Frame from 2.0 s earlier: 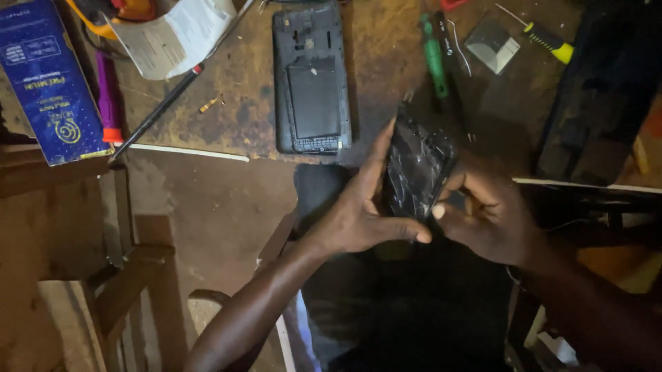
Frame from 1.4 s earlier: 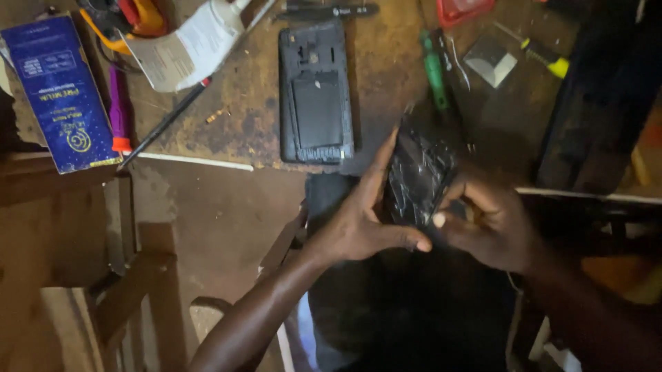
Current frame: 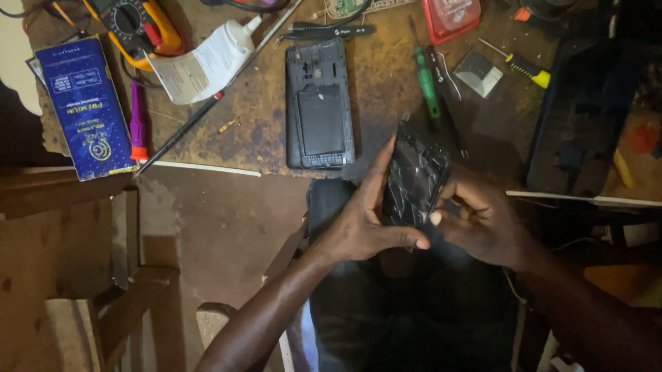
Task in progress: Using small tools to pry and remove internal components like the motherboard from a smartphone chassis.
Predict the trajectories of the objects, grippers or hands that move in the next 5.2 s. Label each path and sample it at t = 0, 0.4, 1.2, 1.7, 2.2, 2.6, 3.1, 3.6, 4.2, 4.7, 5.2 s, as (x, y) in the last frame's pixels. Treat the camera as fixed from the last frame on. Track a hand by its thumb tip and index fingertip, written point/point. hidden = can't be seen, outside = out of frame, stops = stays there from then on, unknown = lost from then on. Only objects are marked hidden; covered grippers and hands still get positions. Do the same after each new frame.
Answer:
smartphone with cracked screen: (416, 181) (415, 181) (380, 184) (381, 187) (386, 188) (378, 181) (347, 169) (349, 177) (360, 177) (371, 176) (383, 185)
blue holographic-label battery: hidden hidden hidden hidden hidden (420, 184) (417, 122) (375, 82) stops
small gray and white battery: (478, 73) (478, 73) (478, 73) (478, 73) (478, 73) (478, 73) (478, 73) (478, 73) (471, 72) (485, 160) (434, 185)
left hand: (426, 244)/(397, 132) (425, 246)/(396, 133) (374, 232)/(396, 150) (377, 236)/(406, 155) (384, 236)/(404, 144) (383, 226)/(394, 143) (333, 213)/(369, 123) (331, 228)/(382, 144) (337, 211)/(397, 159) (354, 206)/(413, 187) (378, 231)/(405, 157)
right hand: (430, 216)/(438, 215) (431, 216)/(435, 215) (397, 235)/(394, 195) (383, 249)/(389, 195) (394, 245)/(399, 199) (461, 207)/(464, 184) (437, 179)/(439, 130) (381, 157)/(380, 101) (478, 95)/(481, 68) (493, 175)/(478, 144) (444, 202)/(445, 178)

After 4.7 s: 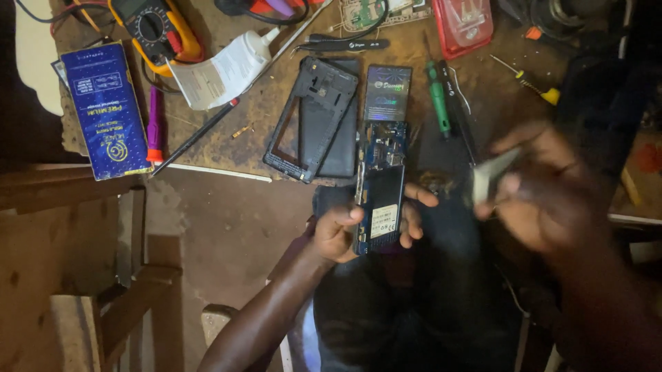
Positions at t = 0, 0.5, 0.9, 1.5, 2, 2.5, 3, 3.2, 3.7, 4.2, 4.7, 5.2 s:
smartphone with cracked screen: (381, 187) (392, 196) (400, 205) (404, 220) (393, 226) (396, 228) (398, 227) (399, 228) (402, 226) (399, 230) (401, 218) (406, 200)
small gray and white battery: (494, 176) (443, 198) (425, 214) (414, 230) (403, 238) (402, 245) (402, 246) (404, 249) (406, 247) hidden hidden hidden
left hand: (364, 215)/(422, 199) (387, 241)/(414, 170) (393, 260)/(423, 165) (390, 273)/(438, 180) (381, 277)/(434, 186) (379, 282)/(439, 196) (382, 285)/(434, 189) (385, 288)/(436, 190) (388, 290)/(432, 190) (384, 291)/(429, 192) (397, 277)/(427, 179) (410, 251)/(420, 163)
right hand: (501, 191)/(487, 159) (451, 215)/(453, 191) (436, 235)/(442, 214) (417, 246)/(419, 227) (403, 252)/(412, 235) (399, 255)/(404, 244) (398, 254)/(409, 237) (398, 258)/(408, 242) (396, 254)/(410, 237) (397, 260)/(405, 243) (404, 248)/(406, 221) (420, 237)/(420, 200)

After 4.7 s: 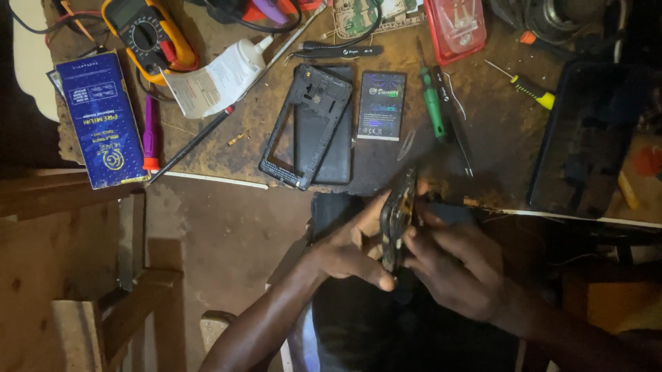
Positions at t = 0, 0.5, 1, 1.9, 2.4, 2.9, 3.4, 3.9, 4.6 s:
smartphone with cracked screen: (397, 224) (402, 206) (404, 194) (414, 200) (413, 202) (408, 211) (412, 229) (414, 238) (412, 234)
small gray and white battery: hidden hidden hidden hidden hidden (411, 229) (416, 239) (410, 251) (410, 250)
left hand: (393, 283)/(422, 185) (407, 258)/(416, 168) (418, 256)/(400, 158) (430, 262)/(399, 157) (424, 262)/(405, 159) (382, 256)/(423, 209) (378, 273)/(419, 248) (376, 283)/(426, 221) (375, 285)/(433, 214)
right hand: (401, 255)/(402, 228) (416, 242)/(416, 206) (432, 244)/(417, 198) (440, 243)/(430, 215) (432, 246)/(425, 211) (413, 246)/(417, 219) (411, 254)/(415, 245) (408, 262)/(414, 257) (409, 261)/(413, 253)

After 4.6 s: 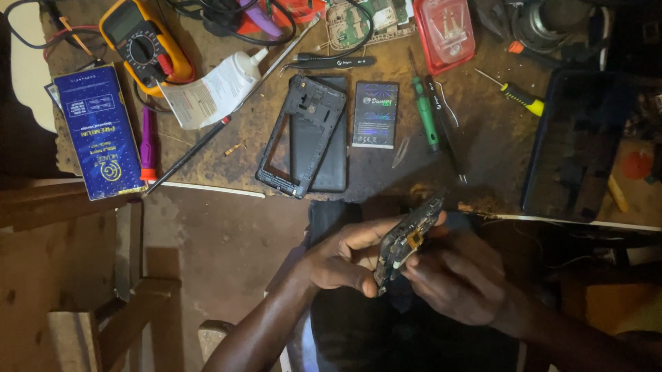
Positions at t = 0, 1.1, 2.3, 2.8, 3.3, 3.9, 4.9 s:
smartphone with cracked screen: (408, 241) (399, 235) (384, 242) (383, 246) (386, 245) (384, 242) (394, 230)
small gray and white battery: (407, 256) (403, 247) (389, 247) hidden hidden hidden hidden
left hand: (372, 292)/(428, 221) (392, 287)/(405, 185) (365, 255)/(419, 204) (378, 267)/(408, 221) (381, 260)/(407, 217) (383, 249)/(408, 210) (408, 245)/(402, 204)
right hand: (405, 267)/(409, 260) (409, 261)/(411, 239) (389, 268)/(393, 252) (392, 274)/(394, 255) (395, 271)/(397, 251) (391, 267)/(396, 246) (409, 261)/(407, 267)

